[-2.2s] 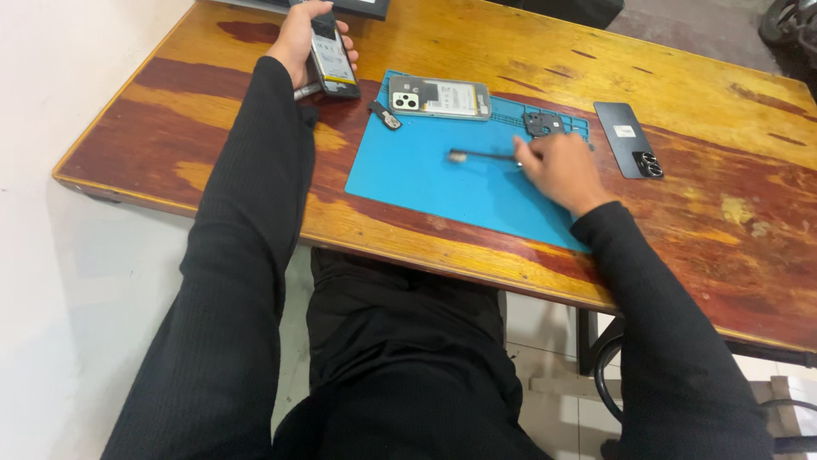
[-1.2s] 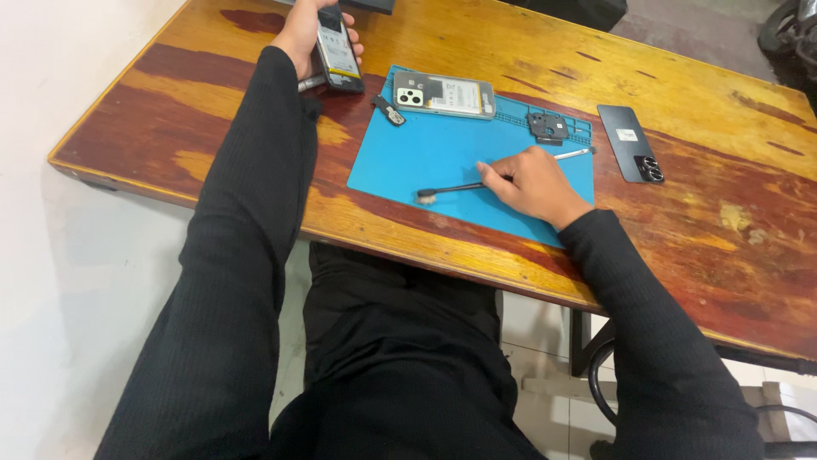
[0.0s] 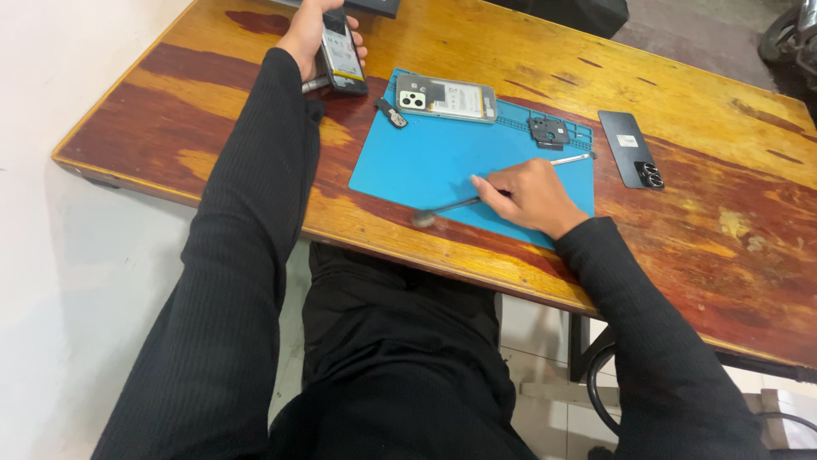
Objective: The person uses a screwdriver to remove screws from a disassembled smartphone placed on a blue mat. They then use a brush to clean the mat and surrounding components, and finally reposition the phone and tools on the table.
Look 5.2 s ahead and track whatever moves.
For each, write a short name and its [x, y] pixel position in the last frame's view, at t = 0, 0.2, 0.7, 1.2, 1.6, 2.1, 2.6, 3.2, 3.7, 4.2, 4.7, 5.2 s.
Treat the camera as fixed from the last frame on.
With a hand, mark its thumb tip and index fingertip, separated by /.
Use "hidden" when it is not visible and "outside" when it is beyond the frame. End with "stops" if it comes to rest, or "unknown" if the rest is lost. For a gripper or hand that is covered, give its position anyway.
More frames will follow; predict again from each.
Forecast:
black cleaning brush: [457, 204] [479, 136] [444, 187] [459, 159] [461, 153] [453, 168] [459, 178] [488, 183] [501, 200] [502, 200] [520, 201] [528, 193]
right hand: [478, 178]/[497, 194] [503, 144]/[513, 158] [470, 190]/[461, 181] [480, 176]/[467, 159] [483, 165]/[480, 161] [478, 175]/[482, 179] [487, 172]/[498, 187] [521, 170]/[537, 182] [527, 179]/[556, 186] [528, 179]/[555, 191] [544, 184]/[569, 191] [550, 173]/[565, 177]

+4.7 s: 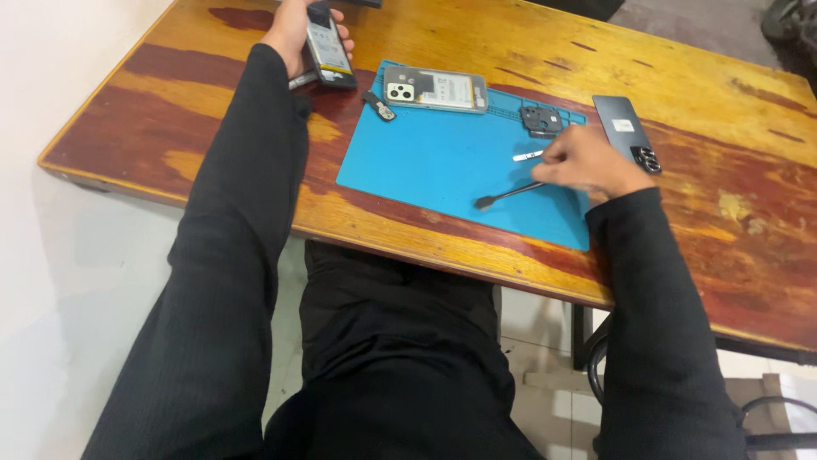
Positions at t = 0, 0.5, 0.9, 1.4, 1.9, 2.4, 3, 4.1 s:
black cleaning brush: [516, 192] [523, 183] [454, 188] [477, 181] [491, 168] [489, 173] [518, 164] [562, 133]
right hand: [540, 174]/[565, 179] [545, 161]/[560, 165] [476, 236]/[499, 199] [495, 229]/[519, 195] [511, 159]/[535, 181] [508, 170]/[523, 173] [535, 148]/[554, 168] [573, 165]/[576, 154]

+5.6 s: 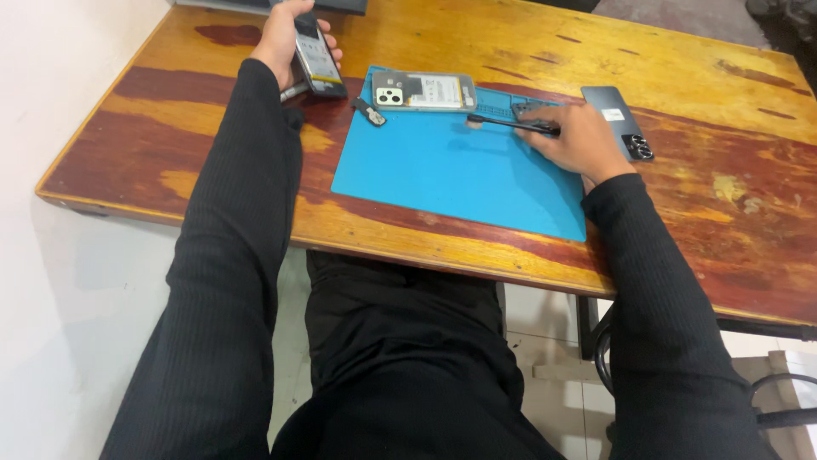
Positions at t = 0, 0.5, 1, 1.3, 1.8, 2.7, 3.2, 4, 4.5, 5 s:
black cleaning brush: [511, 124] [536, 118] [551, 134] [535, 136] [539, 133] [574, 125] [539, 123] [535, 130] [594, 117] [611, 127]
black motherboard cover: [527, 111] [554, 118] [571, 161] [580, 178] stops
right hand: [522, 133]/[527, 115] [544, 137]/[568, 125] [564, 152]/[583, 159] [557, 141]/[572, 157] [570, 135]/[579, 145] [601, 121]/[617, 122] [563, 118]/[577, 121] [554, 125]/[572, 127] [617, 111]/[635, 124] [634, 123]/[655, 136]

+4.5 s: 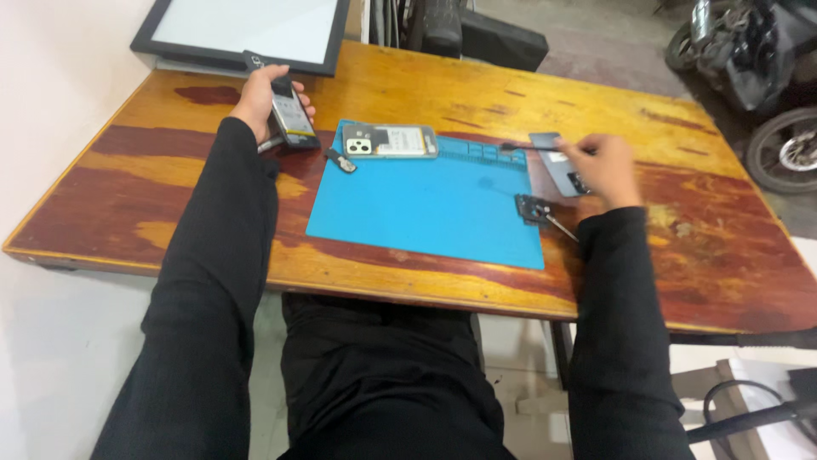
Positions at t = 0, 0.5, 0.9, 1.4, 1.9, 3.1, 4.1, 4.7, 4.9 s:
black cleaning brush: [541, 148] [558, 156] [517, 163] [526, 144] [508, 150] [525, 143] [470, 151] [488, 156] [518, 167]
right hand: [560, 142]/[577, 152] [576, 152]/[596, 161] [533, 159]/[551, 166] [545, 140]/[563, 149] [531, 151]/[543, 157] [548, 141]/[562, 149] [492, 149]/[505, 156] [516, 152]/[529, 167] [542, 165]/[554, 172]

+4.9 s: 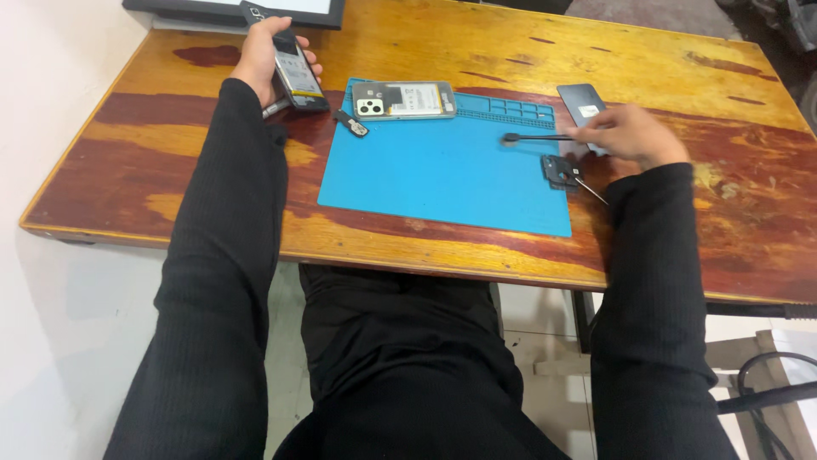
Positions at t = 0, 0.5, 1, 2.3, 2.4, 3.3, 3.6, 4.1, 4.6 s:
black cleaning brush: [546, 138] [550, 128] [603, 113] [614, 111] [608, 105] [511, 132] [552, 118] [555, 128] [522, 120]
right hand: [573, 136]/[586, 143] [577, 104]/[594, 124] [654, 99]/[661, 112] [663, 94]/[669, 105] [654, 87]/[657, 99] [538, 114]/[554, 123] [588, 88]/[602, 106] [588, 104]/[603, 110] [561, 102]/[565, 116]

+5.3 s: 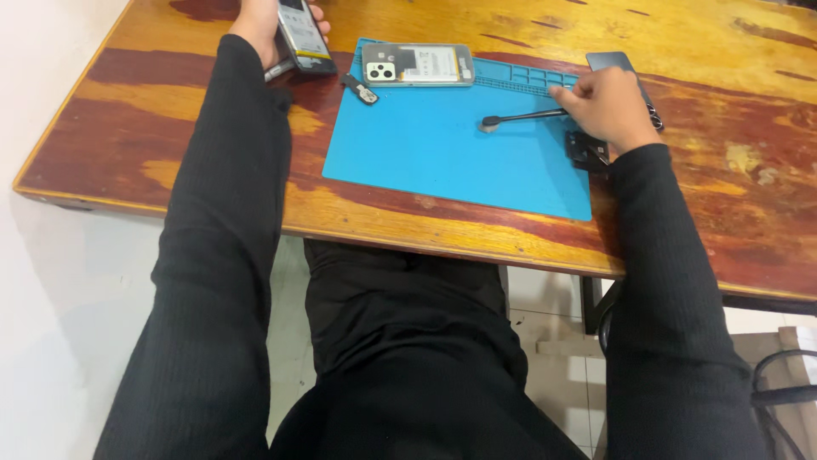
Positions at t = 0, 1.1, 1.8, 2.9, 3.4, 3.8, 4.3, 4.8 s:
black cleaning brush: [529, 116] [599, 65] [562, 85] [568, 67] [580, 95] [572, 91] [638, 68] [608, 92]
right hand: [558, 92]/[586, 110] [647, 45]/[652, 83] [595, 77]/[617, 85] [605, 65]/[620, 78] [612, 89]/[636, 96] [609, 82]/[626, 97] [679, 67]/[690, 91] [642, 80]/[660, 92]

